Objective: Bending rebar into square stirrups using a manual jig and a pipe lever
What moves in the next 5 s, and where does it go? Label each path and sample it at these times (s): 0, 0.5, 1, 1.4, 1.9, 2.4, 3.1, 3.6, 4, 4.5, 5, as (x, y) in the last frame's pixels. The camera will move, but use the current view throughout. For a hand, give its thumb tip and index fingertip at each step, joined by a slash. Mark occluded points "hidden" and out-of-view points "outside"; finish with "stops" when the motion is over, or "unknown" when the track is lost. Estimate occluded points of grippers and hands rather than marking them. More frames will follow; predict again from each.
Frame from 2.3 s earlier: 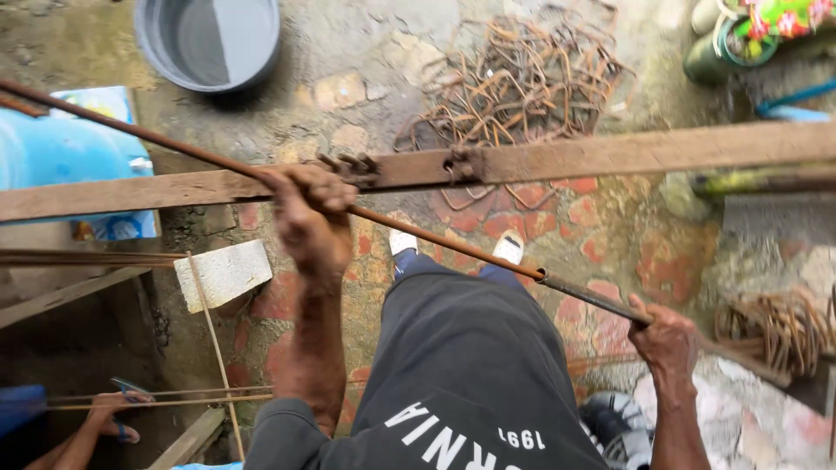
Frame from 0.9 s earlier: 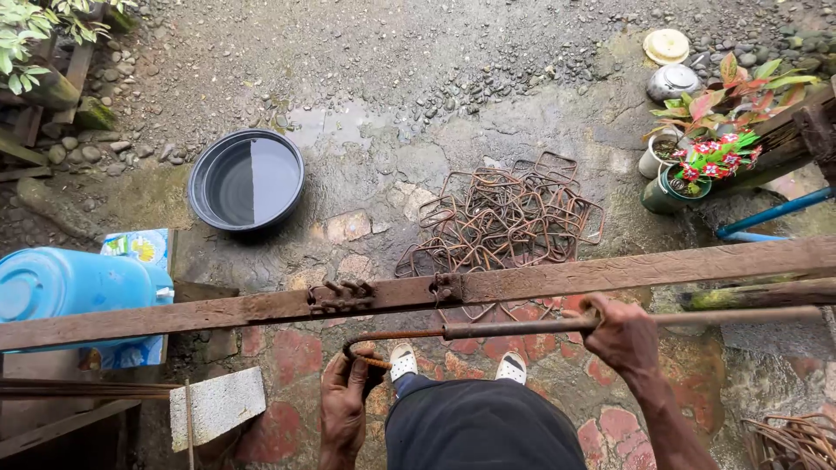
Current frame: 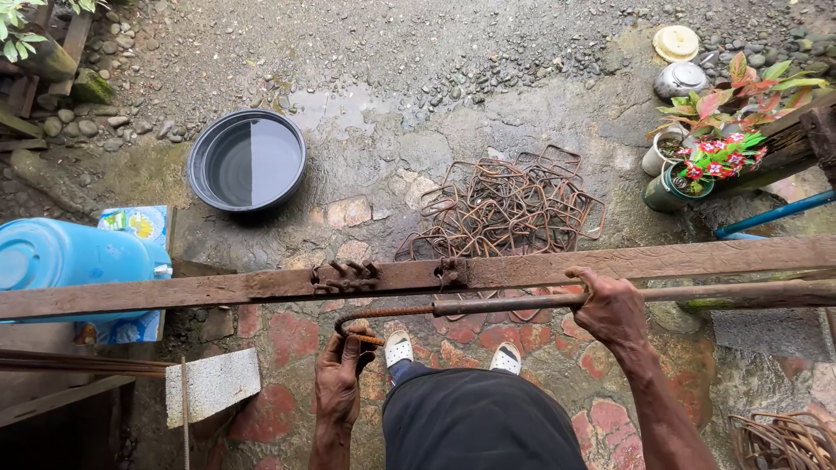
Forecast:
rusty rebar with hooked end: (372, 313) (374, 304) (374, 298) (376, 297) (380, 297) (371, 283) (380, 272) (384, 270) (393, 267) (396, 266) (403, 265)
long metal pipe lever: (627, 296) (630, 286) (632, 281) (626, 282) (612, 286) (593, 279) (613, 262) (622, 261) (622, 263) (608, 261) (585, 258)
left hand: (355, 337)/(364, 330) (356, 333)/(365, 325) (359, 328)/(366, 320) (361, 325)/(369, 319) (365, 322)/(378, 322) (360, 307)/(370, 304) (370, 300)/(383, 300) (364, 302)/(375, 296) (366, 298)/(376, 304) (370, 296)/(381, 295) (379, 295)/(389, 293)
right hand: (584, 300)/(569, 272) (563, 281)/(575, 264) (584, 283)/(574, 261) (567, 281)/(572, 268) (590, 291)/(579, 272) (589, 276)/(586, 259) (612, 262)/(602, 242) (630, 262)/(620, 243) (628, 263)/(615, 244) (603, 268)/(604, 233) (572, 254)/(588, 224)

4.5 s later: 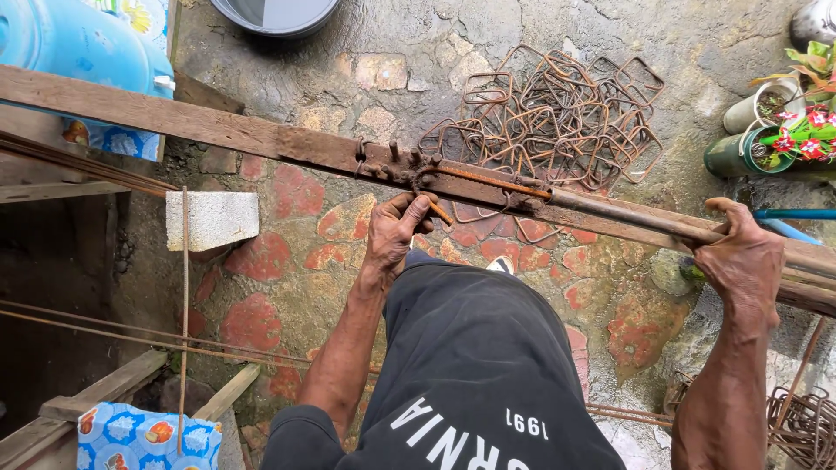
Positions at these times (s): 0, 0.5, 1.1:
long metal pipe lever: (692, 232) (695, 232) (664, 223)
left hand: (427, 199)/(436, 200) (435, 199)/(443, 199) (325, 172)/(323, 176)
right hand: (686, 239)/(710, 202) (687, 225)/(730, 198) (559, 305)/(580, 290)

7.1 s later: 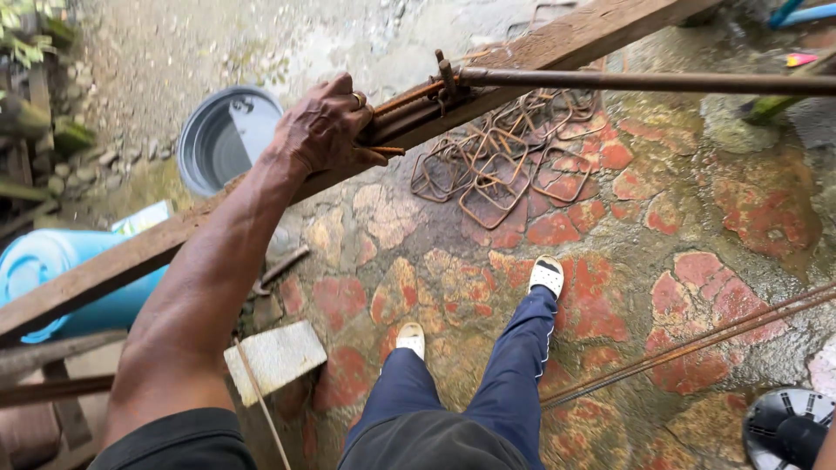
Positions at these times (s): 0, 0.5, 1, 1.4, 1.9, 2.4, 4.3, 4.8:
rusty rebar with hooked end: (408, 98) (406, 86) (393, 97) (391, 103) (395, 106) (396, 93) hidden hidden
long metal pipe lever: hidden hidden (645, 179) (624, 189) (625, 188) (649, 188) (514, 287) (506, 253)
left hand: (385, 169)/(361, 122) (389, 143)/(357, 111) (377, 165)/(353, 130) (369, 171)/(349, 132) (372, 174)/(348, 137) (373, 158)/(350, 126) unknown

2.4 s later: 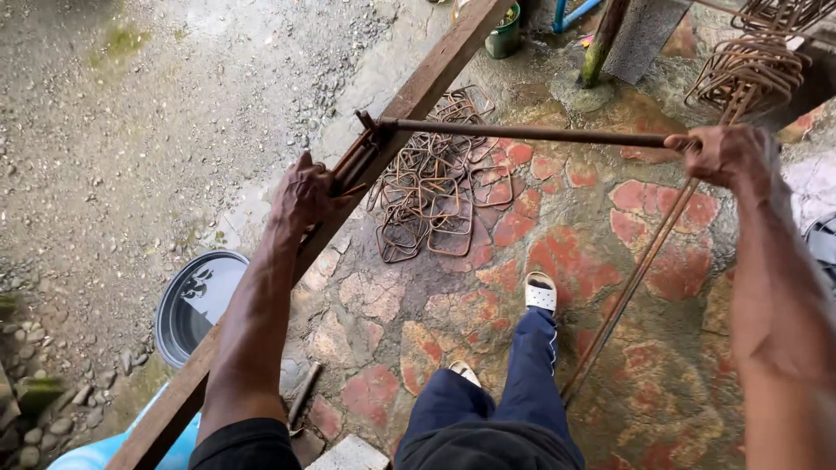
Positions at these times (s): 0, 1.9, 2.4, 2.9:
long metal pipe lever: (549, 134) (501, 221) (483, 209) (503, 248)
right hand: (687, 149)/(683, 141) (613, 322)/(626, 330) (612, 328)/(625, 335) (608, 340)/(629, 355)

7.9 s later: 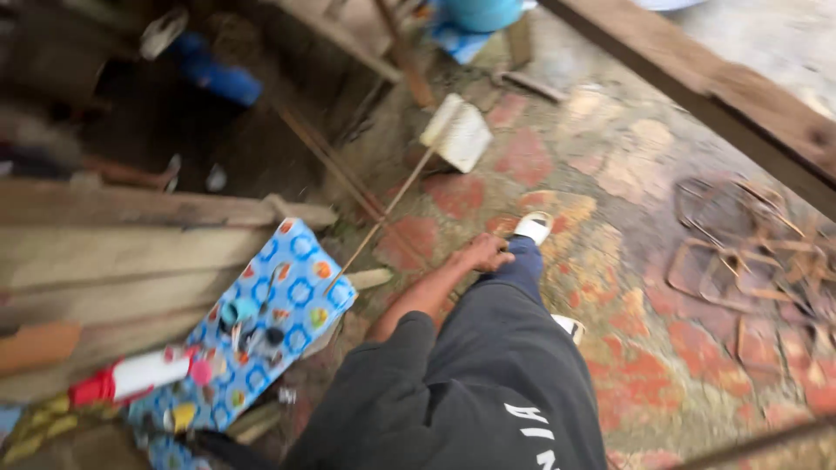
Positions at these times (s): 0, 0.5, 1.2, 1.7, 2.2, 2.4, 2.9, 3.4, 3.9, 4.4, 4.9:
long metal pipe lever: hidden hidden (682, 449) (595, 430) (687, 430) (811, 412) outside outside outside outside outside
left hand: (514, 258)/(505, 257) (447, 265)/(440, 271) (537, 215)/(529, 214) (665, 252)/(640, 245) (762, 229)/(759, 237) outside outside outside outside outside outside

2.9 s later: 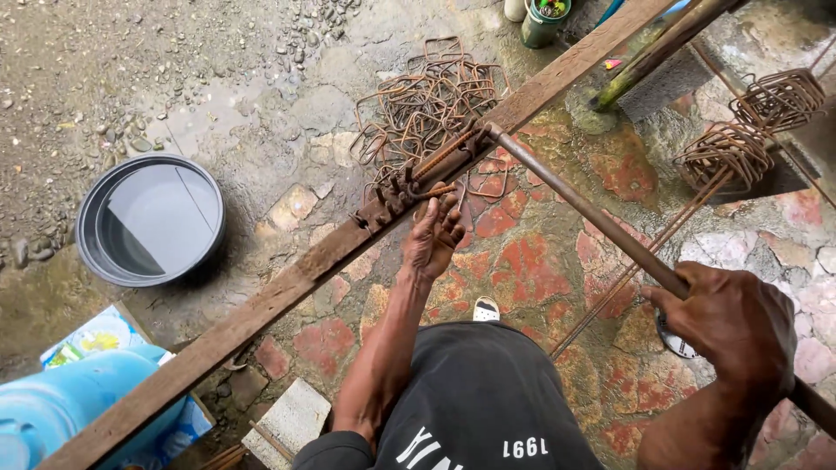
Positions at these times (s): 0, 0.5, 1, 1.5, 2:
rusty rebar with hooked end: (444, 150) (443, 158) (445, 155) (443, 150) (431, 121)
long metal pipe lever: (627, 245) (606, 221) (607, 190) (619, 207) (638, 210)
left hand: (435, 202)/(445, 195) (434, 206)/(450, 202) (432, 200)/(444, 197) (434, 199)/(442, 196) (341, 186)/(408, 158)
right hand: (641, 286)/(669, 301) (642, 284)/(685, 301) (659, 253)/(698, 262) (689, 271)/(713, 285) (713, 324)/(728, 317)

